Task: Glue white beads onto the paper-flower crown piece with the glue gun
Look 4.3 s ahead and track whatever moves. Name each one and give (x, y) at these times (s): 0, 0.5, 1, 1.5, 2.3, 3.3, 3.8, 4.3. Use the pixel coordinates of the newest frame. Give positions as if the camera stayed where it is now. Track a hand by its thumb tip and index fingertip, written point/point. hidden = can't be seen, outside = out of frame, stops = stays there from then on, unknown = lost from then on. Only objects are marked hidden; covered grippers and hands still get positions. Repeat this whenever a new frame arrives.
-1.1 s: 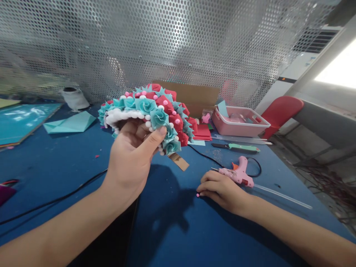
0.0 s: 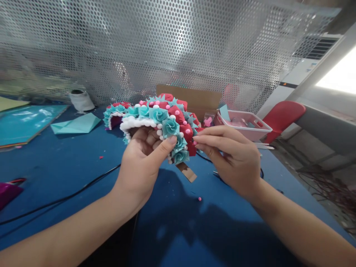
paper-flower crown piece: (161, 123) (161, 124) (162, 124) (157, 120) (163, 129) (165, 129) (160, 128) (165, 134)
pink hot glue gun: (241, 178) (241, 178) (241, 178) (241, 178) (241, 178) (241, 178) (241, 178) (267, 144)
small pink bead: (200, 199) (200, 199) (200, 199) (200, 199) (200, 158) hidden hidden hidden
left hand: (177, 135)/(167, 122) (178, 135)/(168, 120) (177, 137)/(166, 120) (174, 131)/(164, 119) (179, 140)/(170, 125) (180, 142)/(170, 125) (174, 141)/(165, 128) (181, 150)/(169, 133)
right hand: (203, 144)/(193, 143) (196, 144)/(193, 142) (196, 142)/(203, 143) (202, 193)/(199, 190) (205, 160)/(197, 158) (198, 157)/(207, 158) (234, 159)/(229, 159) (260, 156)/(251, 151)

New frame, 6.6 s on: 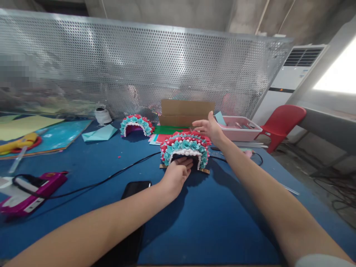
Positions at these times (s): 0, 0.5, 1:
left hand: (188, 173)/(188, 158) (171, 162)/(174, 168) (174, 174)/(176, 171)
right hand: (211, 108)/(194, 125) (219, 126)/(214, 128) (201, 174)/(196, 172)

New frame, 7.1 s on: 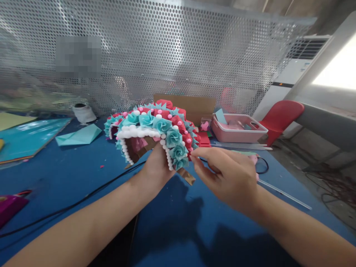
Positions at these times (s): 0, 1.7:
right hand: (198, 157)/(193, 158) (181, 163)/(191, 160)

